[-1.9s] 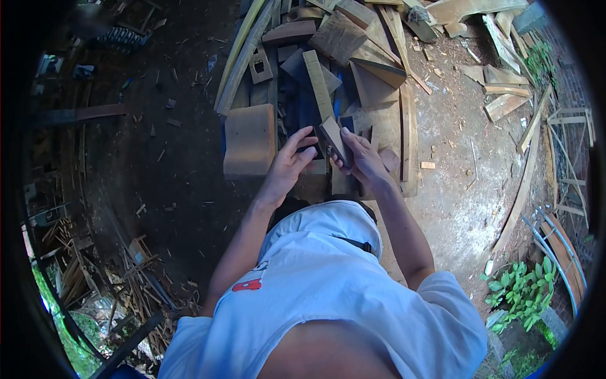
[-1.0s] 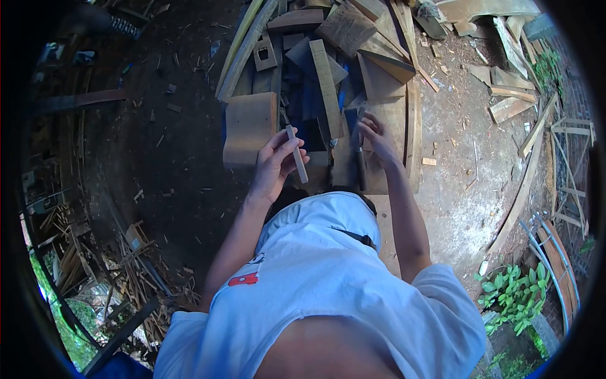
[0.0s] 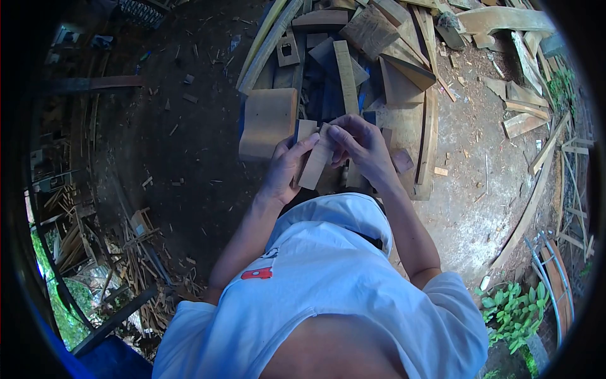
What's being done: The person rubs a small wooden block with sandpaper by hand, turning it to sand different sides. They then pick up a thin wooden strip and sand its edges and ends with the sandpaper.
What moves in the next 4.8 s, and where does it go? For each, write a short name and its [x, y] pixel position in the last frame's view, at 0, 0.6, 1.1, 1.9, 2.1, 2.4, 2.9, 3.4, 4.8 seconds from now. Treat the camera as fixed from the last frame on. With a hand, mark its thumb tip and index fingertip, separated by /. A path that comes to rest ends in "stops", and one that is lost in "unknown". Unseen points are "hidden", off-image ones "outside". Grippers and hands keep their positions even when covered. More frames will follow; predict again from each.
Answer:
small rectangular wooden block: [306, 138] [307, 145] [301, 159] [305, 156] [310, 156] [304, 154] [302, 155] [292, 160] [235, 157]
thin wooden strip: [317, 157] [319, 160] [381, 117] [387, 117] stops
dark sandpaper sheet: [327, 134] [327, 134] [327, 134] [327, 134] [327, 134] [327, 134] [327, 134] [327, 134] [244, 136]
left hand: [311, 136]/[320, 132] [315, 142]/[325, 137] [309, 142]/[319, 139] [296, 134]/[318, 137] [302, 133]/[323, 136] [296, 130]/[321, 133] [297, 133]/[320, 132] [288, 146]/[306, 140] [231, 144]/[240, 142]
right hand: [332, 130]/[329, 131] [343, 132]/[339, 136] [401, 124]/[396, 124] [387, 139]/[389, 125] [382, 142]/[383, 128] [383, 135]/[382, 125] [382, 128]/[392, 111] [320, 148]/[314, 125] [252, 146]/[254, 128]

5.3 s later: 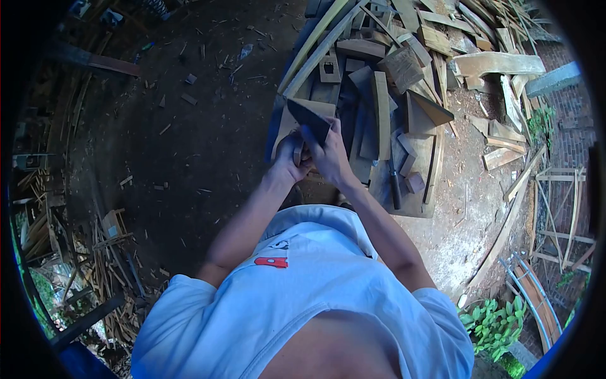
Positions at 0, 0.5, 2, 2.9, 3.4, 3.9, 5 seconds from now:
small rectangular wooden block: [298, 150] [298, 142] [299, 143] [298, 142] [299, 133] [307, 131] [298, 145]
dark sandpaper sheet: [309, 120] [311, 106] [316, 115] [311, 115] [356, 99] [330, 104] [313, 110]
left hand: [299, 127]/[309, 134] [296, 126]/[306, 127] [299, 124]/[317, 120] [296, 117]/[316, 117] [297, 113]/[313, 111] [303, 119]/[316, 112] [303, 126]/[315, 124]
right hand: [303, 135]/[303, 122] [304, 126]/[301, 115] [310, 126]/[309, 109] [310, 128]/[307, 104] [344, 110]/[344, 105] [322, 119]/[324, 104] [310, 124]/[308, 106]

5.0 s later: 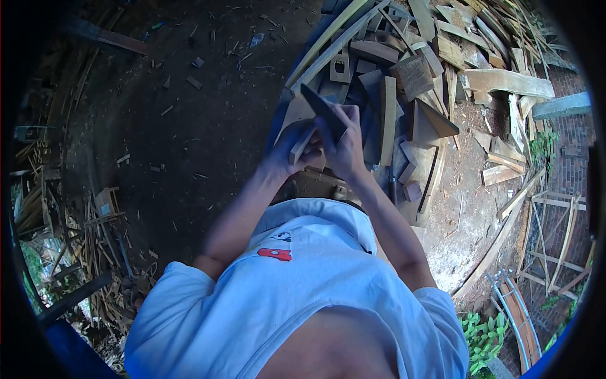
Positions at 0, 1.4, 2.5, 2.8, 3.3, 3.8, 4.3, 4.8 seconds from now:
small rectangular wooden block: [302, 143] [304, 141] [290, 142] [290, 143] [302, 125] [312, 117] [316, 137] [319, 125]
dark sandpaper sheet: [323, 111] [333, 113] [306, 124] [303, 126] [369, 97] [358, 117] [354, 92] [351, 83]
left hand: [309, 125]/[321, 124] [297, 115]/[315, 113] [292, 113]/[306, 111] [292, 113]/[309, 112] [300, 109]/[317, 111] [300, 107]/[282, 93] [317, 130]/[328, 128] [317, 119]/[338, 125]
right hand: [318, 124]/[317, 106] [322, 130]/[322, 104] [305, 140]/[296, 115] [302, 137]/[294, 112] [353, 106]/[354, 98] [350, 114]/[337, 116] [338, 101]/[332, 98] [340, 94]/[341, 80]

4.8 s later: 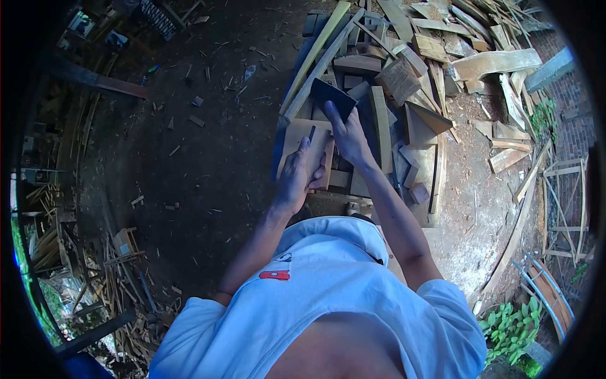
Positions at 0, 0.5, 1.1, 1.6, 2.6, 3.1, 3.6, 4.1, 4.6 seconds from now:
small rectangular wooden block: [309, 145] [297, 129] [281, 141] [292, 145] [287, 147] [295, 158] [297, 157] [307, 162] [324, 158]
dark sandpaper sheet: [332, 100] [323, 110] [334, 123] [318, 130] [297, 154] [334, 127] [340, 127] [321, 129] [359, 139]
left hand: [304, 139]/[327, 142] [293, 132]/[299, 132] [259, 128]/[272, 124] [275, 130]/[288, 130] [281, 131]/[293, 126] [286, 131]/[315, 129] [293, 138]/[309, 139] [299, 145]/[313, 150] [334, 142]/[335, 132]
right hand: [324, 113]/[324, 100] [319, 121]/[314, 117] [330, 130]/[331, 128] [310, 150]/[309, 134] [299, 167]/[291, 146] [329, 135]/[328, 131] [335, 132]/[333, 131] [315, 138]/[316, 118] [351, 142]/[343, 148]

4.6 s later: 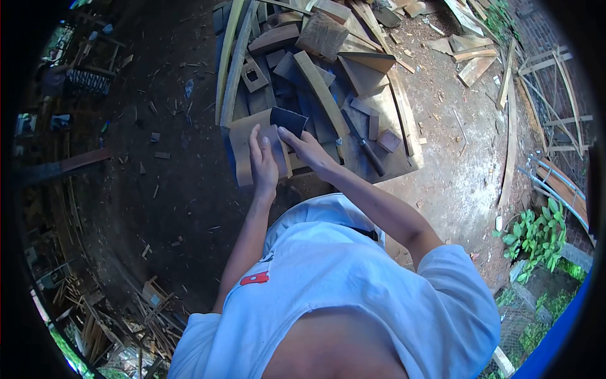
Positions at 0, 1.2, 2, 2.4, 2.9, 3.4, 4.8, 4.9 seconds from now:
small rectangular wooden block: [273, 150] [399, 127] stops
thin wooden strip: [365, 107] [367, 104] [342, 103] [298, 134] [289, 159] [260, 170] [228, 143] [242, 166]
dark sandpaper sheet: [289, 122] [361, 107] [357, 83] [322, 108] [303, 85] [238, 138] [235, 187] [238, 148]
left hand: [265, 137]/[264, 125] [334, 147]/[330, 133] [318, 126]/[314, 120] [270, 127]/[272, 120] [292, 149]/[303, 145] [247, 147]/[261, 140] [222, 148]/[231, 138] [221, 161]/[230, 150]
right hand: [279, 131]/[279, 137] [361, 120]/[361, 98] [349, 98]/[347, 98] [315, 111]/[308, 112] [285, 106]/[289, 110] [257, 163]/[247, 137] [247, 187]/[217, 173] [250, 156]/[224, 135]

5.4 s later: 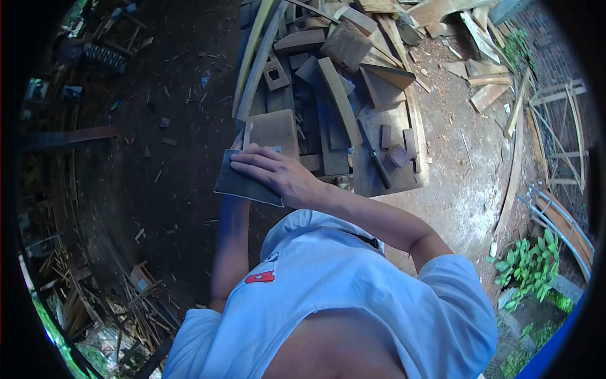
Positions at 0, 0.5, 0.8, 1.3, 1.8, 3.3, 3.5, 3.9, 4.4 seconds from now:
dark sandpaper sheet: [248, 176] [249, 160] [294, 103] [275, 117] [240, 155] [270, 93] [267, 113] [264, 126] [256, 134]
left hand: [244, 143]/[253, 131] [250, 137]/[261, 138] [242, 135]/[261, 122] [241, 140]/[266, 128] [234, 144]/[251, 126] [246, 137]/[262, 123] [249, 135]/[258, 127] [245, 130]/[253, 125] [231, 129]/[248, 127]
right hand: [260, 171]/[240, 146] [262, 171]/[242, 147] [291, 115]/[288, 105] [276, 128]/[268, 105] [250, 167]/[229, 145] [267, 110]/[258, 87] [263, 126]/[253, 103] [262, 137]/[254, 115] [254, 149]/[243, 124]

